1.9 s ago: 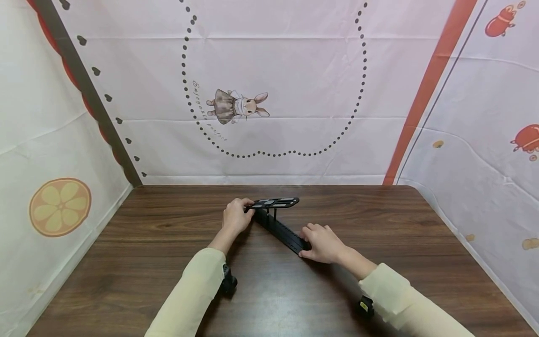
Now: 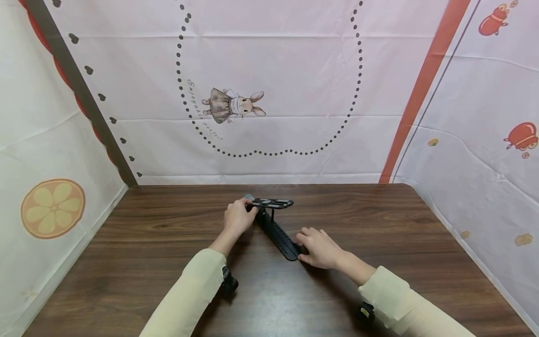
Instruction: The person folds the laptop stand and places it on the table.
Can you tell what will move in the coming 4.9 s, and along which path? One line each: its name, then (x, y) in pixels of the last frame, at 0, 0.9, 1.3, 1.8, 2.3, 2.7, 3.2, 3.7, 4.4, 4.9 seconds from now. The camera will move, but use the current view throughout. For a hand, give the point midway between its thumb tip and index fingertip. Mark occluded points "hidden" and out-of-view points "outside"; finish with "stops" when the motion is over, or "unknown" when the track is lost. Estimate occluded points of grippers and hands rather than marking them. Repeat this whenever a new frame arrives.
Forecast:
left hand: (251, 204) (258, 201) (262, 200) (266, 199) (266, 198) (265, 198) (264, 198) (262, 198) (261, 200) (258, 205)
right hand: (294, 253) (288, 251) (288, 253) (288, 253) (284, 253) (280, 254) (276, 254) (272, 255) (275, 251) (280, 230)

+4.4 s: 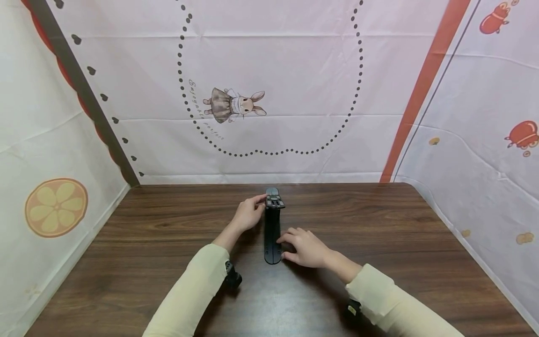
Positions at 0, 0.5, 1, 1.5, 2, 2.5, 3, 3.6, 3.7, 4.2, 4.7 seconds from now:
left hand: (262, 199) (259, 205) (262, 208) (264, 210) (265, 211) (265, 211) (265, 210) (265, 208) (265, 208) stops
right hand: (276, 250) (281, 229) (281, 215) (275, 213) (274, 212) (274, 212) (274, 210) (274, 208) (274, 208) (276, 207) (278, 205)

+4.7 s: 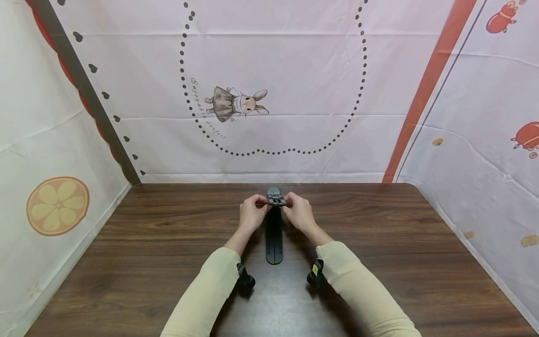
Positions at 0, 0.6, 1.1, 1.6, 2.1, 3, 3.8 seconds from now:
left hand: (266, 204) (263, 200) (264, 200) (266, 201) (265, 207) (266, 214) (264, 219)
right hand: (280, 205) (280, 204) (278, 200) (279, 203) (278, 207) (277, 212) (277, 216)

